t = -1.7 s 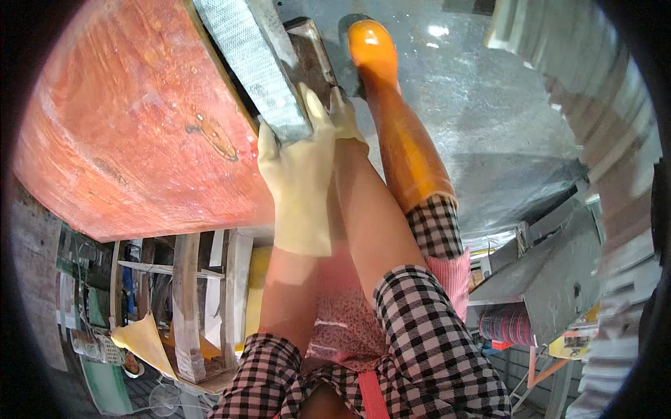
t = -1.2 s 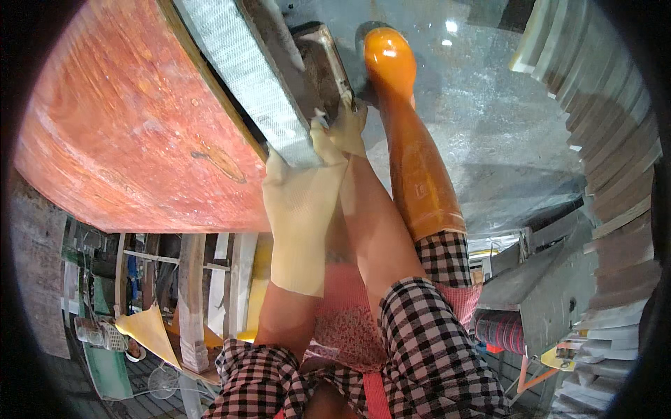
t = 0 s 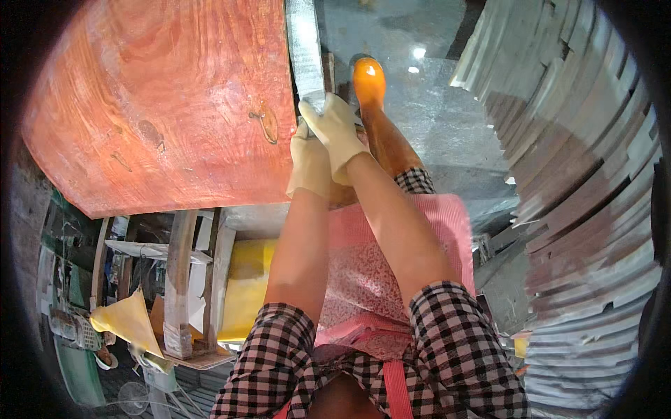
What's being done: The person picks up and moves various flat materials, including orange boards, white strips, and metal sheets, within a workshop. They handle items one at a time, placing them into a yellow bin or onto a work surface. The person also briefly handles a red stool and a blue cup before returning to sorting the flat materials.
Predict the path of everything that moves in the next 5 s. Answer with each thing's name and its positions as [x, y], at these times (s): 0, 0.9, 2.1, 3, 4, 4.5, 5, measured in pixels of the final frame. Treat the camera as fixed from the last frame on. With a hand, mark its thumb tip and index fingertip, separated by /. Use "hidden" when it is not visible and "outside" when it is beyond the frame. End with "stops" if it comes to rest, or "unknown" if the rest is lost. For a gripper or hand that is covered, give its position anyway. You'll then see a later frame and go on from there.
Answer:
orange plywood board: [168, 105] [168, 105] [168, 105] [168, 105] [190, 54] [183, 38] outside
long silver metal beam: [305, 52] [288, 51] [289, 130] stops
pale wooden block: hidden hidden [270, 170] [270, 170] [270, 170] [270, 170] [285, 144]
left hand: [306, 121]/[319, 112] [290, 126]/[303, 115] [283, 250]/[285, 245] [259, 237]/[264, 226] [260, 144]/[273, 127] [254, 147]/[266, 135] [307, 158]/[294, 159]
right hand: [303, 107]/[320, 102] [300, 101]/[308, 102] [437, 165]/[432, 161] [328, 179]/[335, 162] [339, 144]/[345, 116] [369, 111]/[372, 103] [320, 187]/[327, 189]

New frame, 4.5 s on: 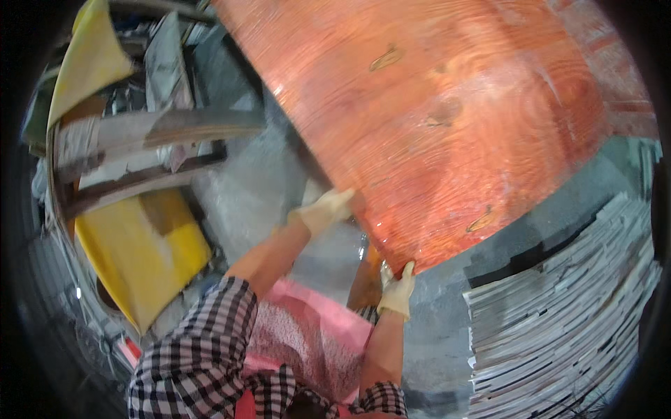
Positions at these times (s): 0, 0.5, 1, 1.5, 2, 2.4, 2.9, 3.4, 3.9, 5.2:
orange plywood board: [430, 110] outside stops
pale wooden block: [313, 193] [325, 204] [303, 209] [258, 159] outside hidden hidden outside outside outside
left hand: [353, 192]/[358, 196] [323, 228]/[312, 216] [312, 233]/[303, 225] [165, 312]/[208, 180] [58, 81]/[63, 72] [89, 57]/[83, 57] [83, 46]/[81, 48] [96, 18]/[88, 32] [95, 20]/[88, 34] outside
right hand: [414, 261]/[408, 257] [352, 261]/[343, 265] [318, 246]/[319, 250] [304, 295]/[335, 219] [499, 88]/[541, 56] unknown

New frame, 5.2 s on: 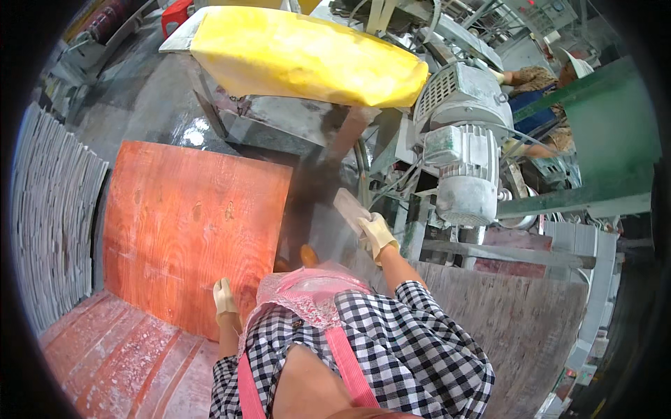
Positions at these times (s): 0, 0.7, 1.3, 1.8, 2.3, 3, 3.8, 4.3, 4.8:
pale wooden block: [354, 213] [366, 215] [366, 213] [354, 215] [358, 215] [363, 222] [358, 223] [358, 227] [353, 233]
left hand: [222, 279]/[227, 282] [217, 280]/[223, 287] [201, 266]/[205, 266] [207, 272]/[210, 275] [209, 267]/[212, 270] [211, 269]/[214, 271] [241, 250]/[243, 250] [231, 251]/[234, 251] [225, 261]/[229, 261]
right hand: [357, 219]/[361, 218] [368, 218]/[374, 219] [366, 217]/[372, 218] [356, 221]/[363, 221] [361, 219]/[365, 220] [366, 223]/[372, 224] [365, 227]/[368, 230] [362, 230]/[366, 229] [360, 236]/[367, 238]

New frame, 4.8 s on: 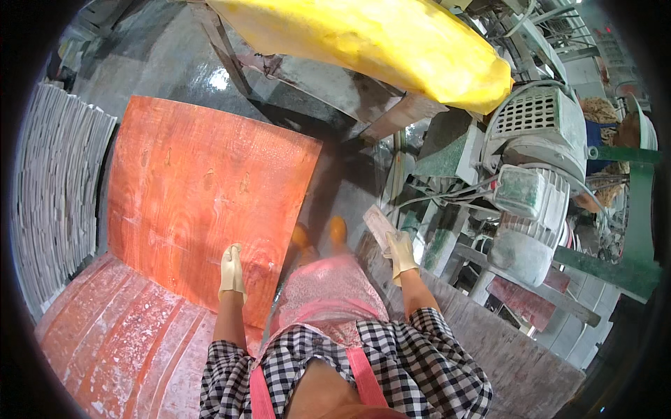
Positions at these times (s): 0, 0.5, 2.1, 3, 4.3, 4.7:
pale wooden block: [380, 228] [388, 228] [314, 188] [314, 188] [314, 188] hidden
left hand: [235, 246]/[239, 243] [255, 232]/[259, 231] [285, 241]/[282, 238] [304, 219]/[306, 221] [292, 206]/[288, 206] [291, 201]/[289, 200]
right hand: [387, 233]/[393, 234] [393, 235]/[397, 235] [319, 209]/[318, 210] [308, 192]/[301, 196] [312, 194]/[308, 196] [319, 184]/[315, 186]

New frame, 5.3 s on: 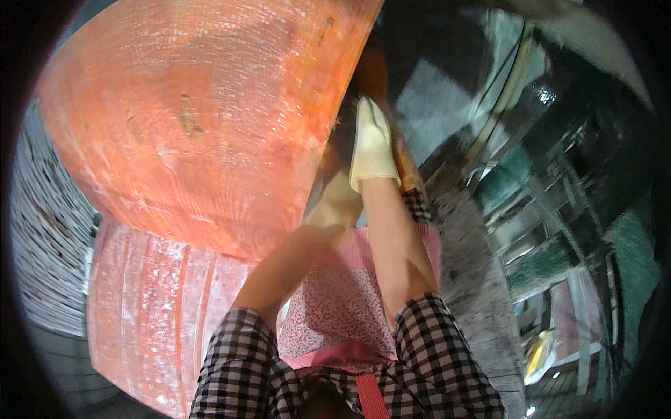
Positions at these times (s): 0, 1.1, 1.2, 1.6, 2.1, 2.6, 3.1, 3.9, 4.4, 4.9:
orange plywood board: [204, 120] [204, 120] [204, 120] [204, 120] [223, 134] [240, 110] [175, 109] stops
left hand: [352, 177]/[351, 174] [311, 308]/[327, 306] [299, 300]/[312, 295] [277, 262]/[283, 251] [283, 216]/[300, 199] [289, 217]/[301, 205] [343, 277]/[351, 271] [237, 284]/[255, 287] [248, 253]/[252, 241] unknown
right hand: [361, 106]/[359, 100] [165, 92]/[315, 148] [107, 206]/[269, 203] [225, 72]/[291, 20] outside outside [297, 85]/[314, 96] unknown

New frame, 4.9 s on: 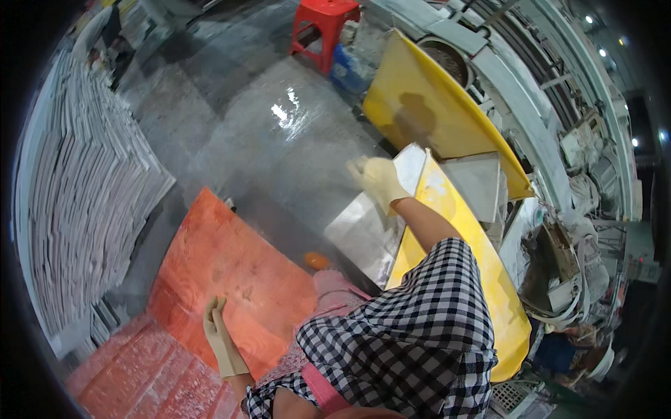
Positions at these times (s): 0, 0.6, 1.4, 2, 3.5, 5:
left hand: [218, 318]/[220, 308] [232, 184]/[240, 193] [291, 62]/[298, 66] [266, 19]/[269, 26] [274, 14]/[276, 14] outside
right hand: [348, 168]/[357, 174] [347, 181]/[352, 188] [361, 198]/[364, 207] [372, 62]/[368, 72] outside/[382, 1] outside/[404, 9]

